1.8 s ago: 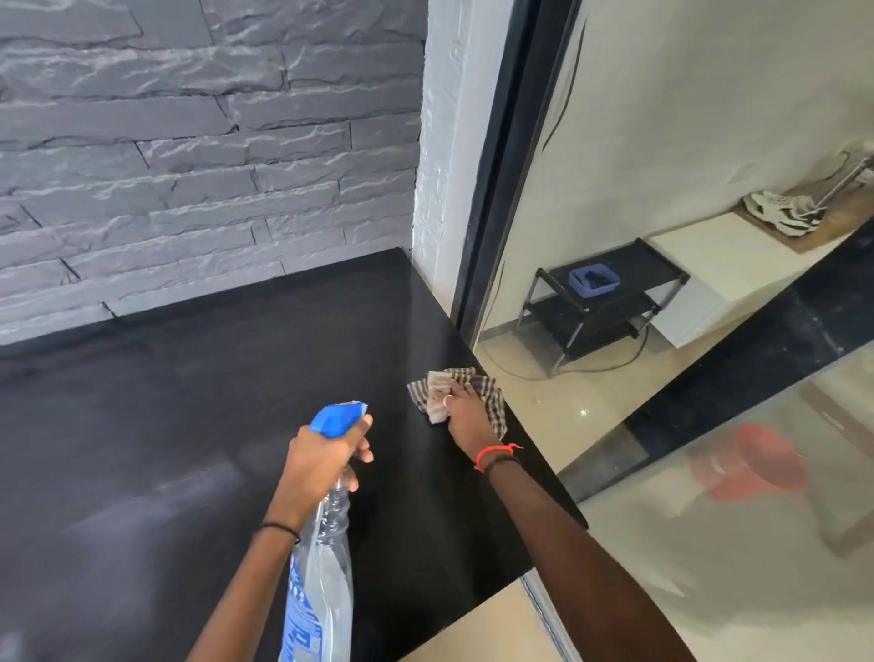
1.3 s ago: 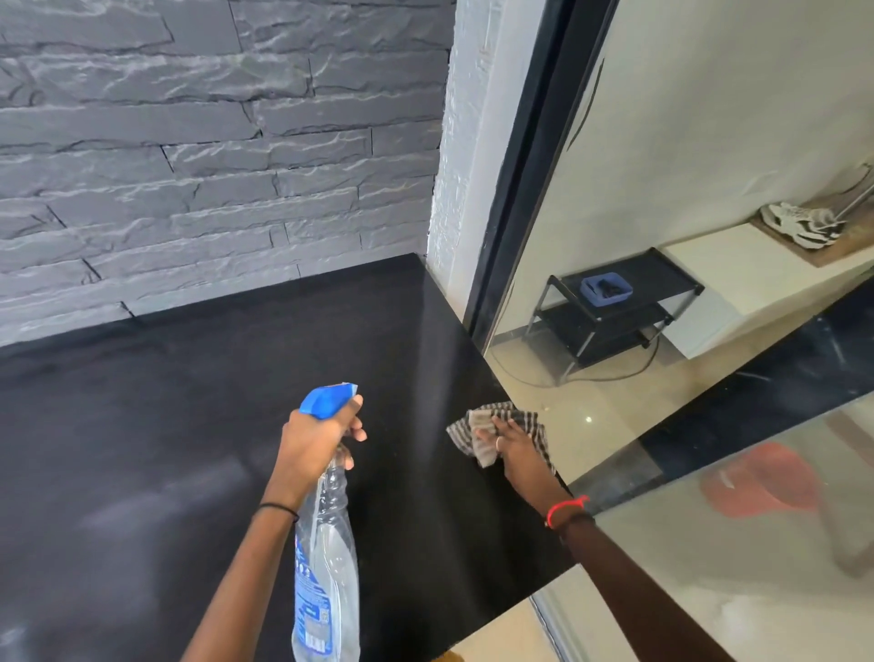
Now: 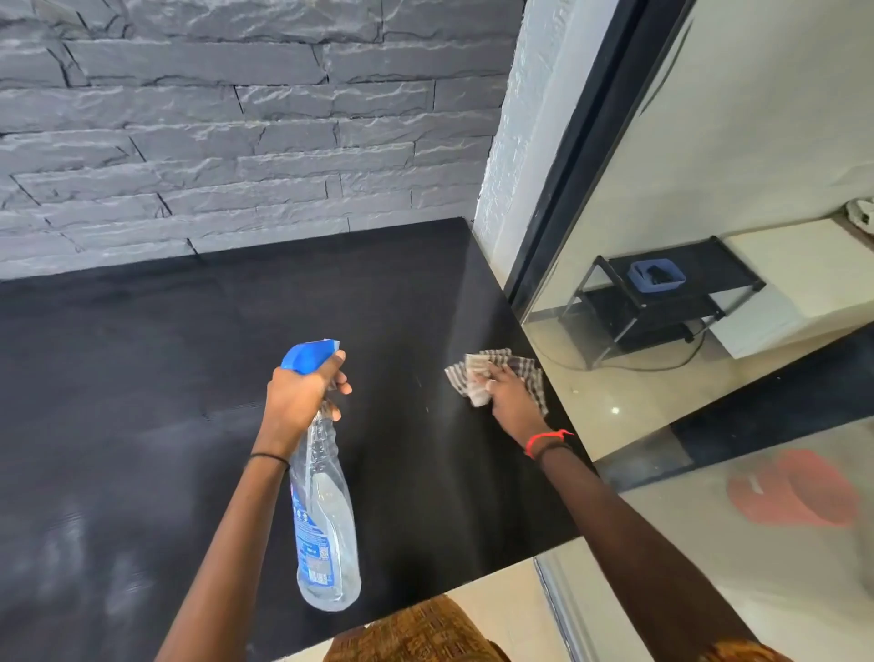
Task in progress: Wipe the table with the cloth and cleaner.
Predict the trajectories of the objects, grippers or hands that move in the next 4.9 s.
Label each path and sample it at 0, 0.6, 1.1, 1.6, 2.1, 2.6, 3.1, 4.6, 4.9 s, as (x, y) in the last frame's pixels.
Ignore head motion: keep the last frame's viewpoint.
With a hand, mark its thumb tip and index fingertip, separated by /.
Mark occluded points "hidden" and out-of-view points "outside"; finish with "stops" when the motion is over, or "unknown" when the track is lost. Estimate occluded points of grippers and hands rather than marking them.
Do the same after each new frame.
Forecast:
spray bottle with blue trigger: (321, 487) (308, 416) (291, 377) (277, 365) (256, 371) (229, 402) (183, 459) outside outside
checked cloth: (494, 378) (493, 352) (405, 325) (443, 249) (384, 301) (323, 268) (391, 348) (366, 566) (283, 492)
left hand: (341, 352)/(341, 366) (311, 298)/(314, 314) (274, 271)/(278, 285) (254, 262)/(256, 275) (227, 270)/(234, 288) (194, 295)/(202, 312) (148, 334)/(157, 354) outside/(5, 608) outside
right hand: (497, 398)/(484, 390) (501, 371)/(483, 368) (425, 343)/(388, 333) (449, 261)/(432, 251) (405, 321)/(370, 309) (327, 279)/(311, 273) (411, 368)/(380, 362) (378, 596)/(342, 580) (293, 532)/(267, 506)

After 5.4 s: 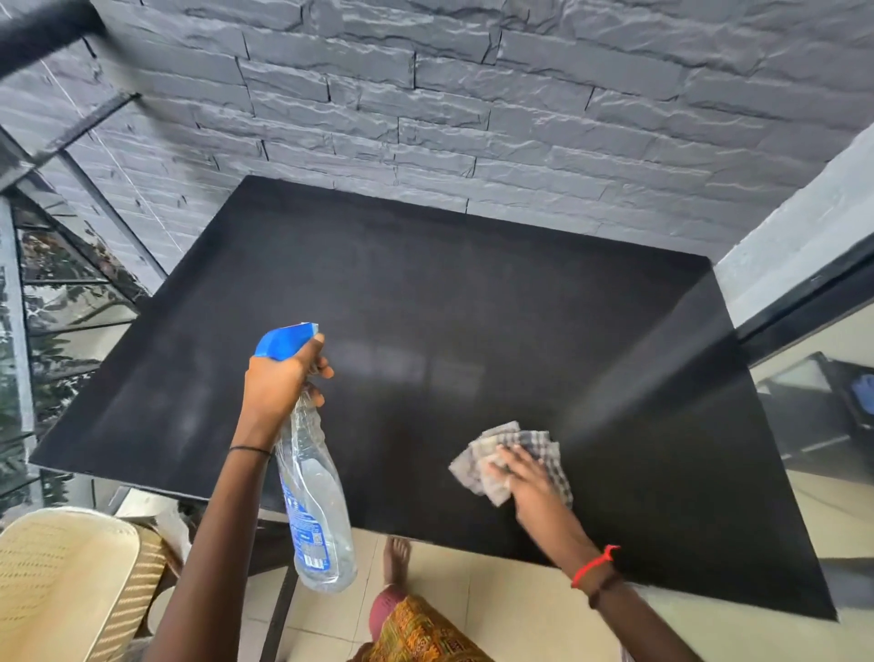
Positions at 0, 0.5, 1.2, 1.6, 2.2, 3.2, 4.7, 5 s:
spray bottle with blue trigger: (307, 468) (280, 387) (309, 314) (306, 293) (264, 315) (221, 360) (33, 553) outside
checked cloth: (511, 463) (410, 373) (446, 273) (451, 331) (401, 237) (356, 331) (248, 428) (295, 453)
left hand: (319, 334)/(319, 354) (290, 271)/(291, 288) (320, 218)/(321, 235) (310, 200)/(313, 217) (271, 222)/(272, 235) (227, 251)/(228, 266) (46, 391)/(53, 415) outside
right hand: (518, 496)/(491, 476) (417, 411)/(392, 395) (441, 283)/(431, 272) (464, 359)/(433, 339) (402, 250)/(390, 244) (367, 355)/(340, 339) (247, 455)/(235, 445) (291, 470)/(278, 448)

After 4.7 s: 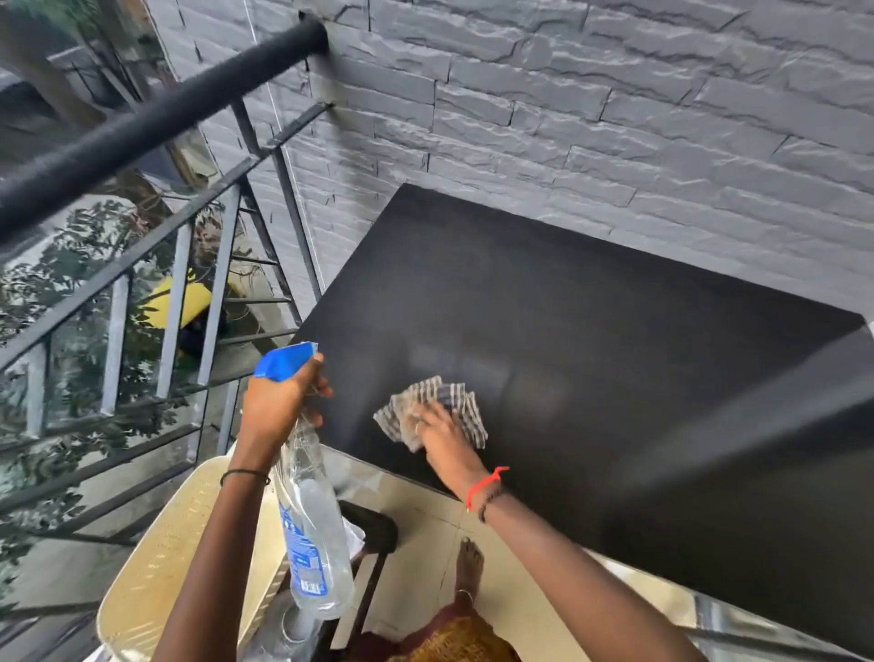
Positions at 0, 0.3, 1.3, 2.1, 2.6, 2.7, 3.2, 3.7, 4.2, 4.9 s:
spray bottle with blue trigger: (306, 491) (273, 477) (307, 342) (366, 278) (376, 269) (373, 270) (345, 280) (322, 295) (300, 310) (273, 354)
checked cloth: (430, 414) (472, 444) (487, 318) (508, 254) (497, 272) (516, 254) (439, 225) (435, 201) (423, 274) (349, 336)
left hand: (320, 353)/(322, 375) (282, 338)/(286, 360) (312, 241)/(314, 257) (376, 195)/(376, 211) (383, 190)/(383, 210) (381, 193)/(380, 213) (345, 202)/(346, 216) (321, 216)/(322, 233) (294, 222)/(300, 240) (263, 251)/(269, 271)
right hand: (431, 439)/(414, 428) (471, 460)/(453, 437) (490, 343)/(471, 327) (513, 270)/(497, 258) (505, 284)/(483, 281) (519, 262)/(502, 261) (450, 239)/(431, 234) (434, 206)/(426, 208) (439, 291)/(412, 282) (358, 363)/(337, 360)

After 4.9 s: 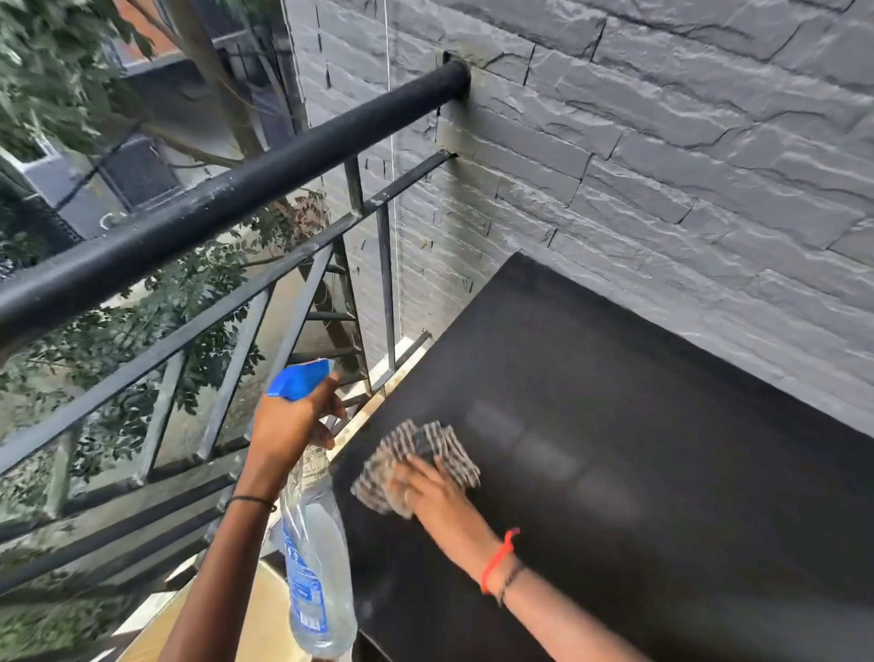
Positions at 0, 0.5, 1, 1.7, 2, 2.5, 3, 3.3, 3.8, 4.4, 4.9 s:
spray bottle with blue trigger: (314, 523) (267, 572) (210, 648) outside outside outside outside outside outside outside outside
checked cloth: (414, 467) (423, 433) (447, 546) (399, 606) outside outside outside outside outside (235, 660) (242, 658)
left hand: (335, 370)/(336, 396) (283, 410)/(289, 431) (226, 462)/(229, 491) outside outside outside outside outside outside outside outside
right hand: (417, 510)/(392, 498) (425, 455)/(404, 439) (458, 588)/(425, 561) (431, 652)/(384, 623) (405, 636)/(375, 588) outside/(381, 583) outside/(418, 658) outside outside/(208, 638) (222, 655)/(234, 637) (238, 625)/(257, 594)

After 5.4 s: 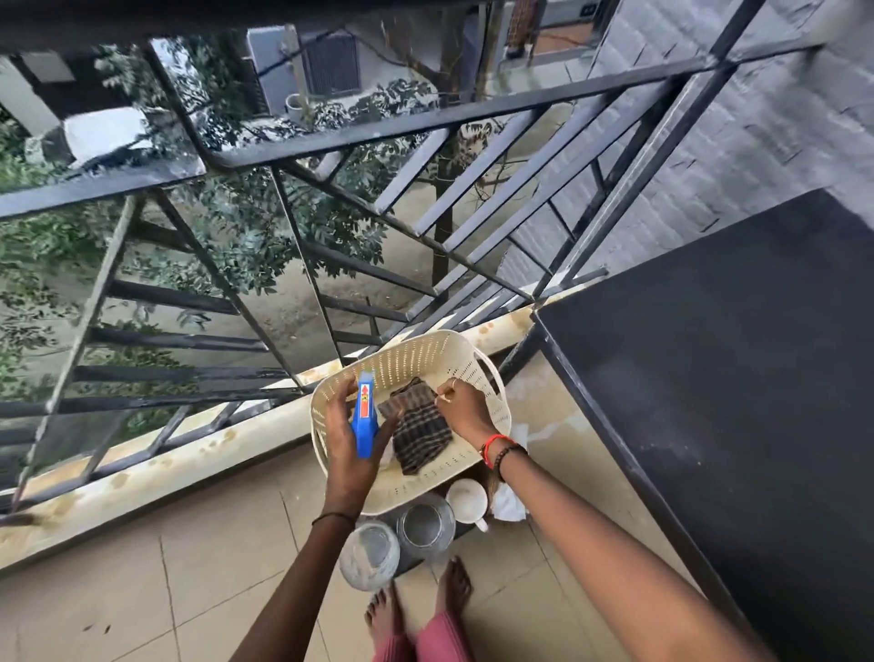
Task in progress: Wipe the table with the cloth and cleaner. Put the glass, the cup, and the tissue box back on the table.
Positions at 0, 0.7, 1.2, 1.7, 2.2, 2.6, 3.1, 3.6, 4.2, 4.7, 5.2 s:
clear drinking glass: (369, 554) (369, 554) (369, 554) (372, 552) (362, 564) (359, 604) (479, 604) outside outside outside outside
patterned clear drinking glass: (425, 525) (425, 525) (425, 525) (422, 524) (424, 525) (438, 561) (593, 634) outside outside outside outside
left hand: (393, 418)/(356, 384) (361, 477)/(325, 440) (377, 575)/(325, 531) (401, 585)/(358, 526) (392, 598)/(352, 539) (396, 648)/(346, 570) outside/(472, 570) outside outside outside outside
right hand: (441, 398)/(440, 397) (482, 472)/(478, 460) (420, 576)/(467, 510) (407, 565)/(443, 489) (407, 565)/(438, 497) (414, 614)/(457, 529) outside/(657, 615) outside outside outside outside

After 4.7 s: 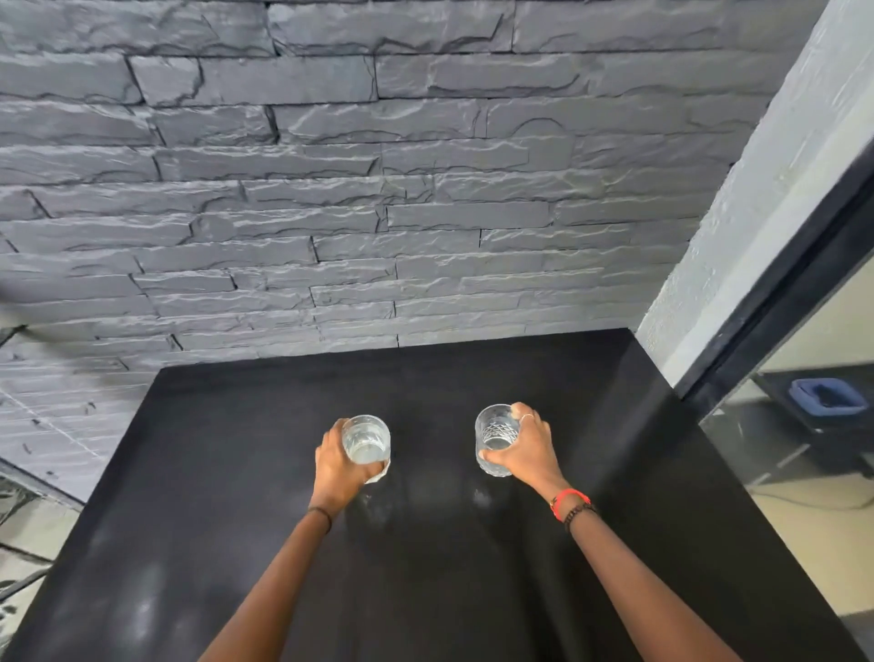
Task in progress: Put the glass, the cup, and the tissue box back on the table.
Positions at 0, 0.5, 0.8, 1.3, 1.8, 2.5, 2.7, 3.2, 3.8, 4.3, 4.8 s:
clear drinking glass: (366, 446) (384, 431) stops
left hand: (392, 465)/(360, 430) (410, 442)/(379, 415) (408, 446)/(372, 417) (401, 441)/(343, 416) (207, 566)/(176, 554) outside outside outside outside outside outside
right hand: (479, 453)/(509, 412) (479, 439)/(504, 400) (481, 441)/(505, 394) (467, 441)/(512, 376) (345, 513)/(381, 436) outside outside outside outside outside outside

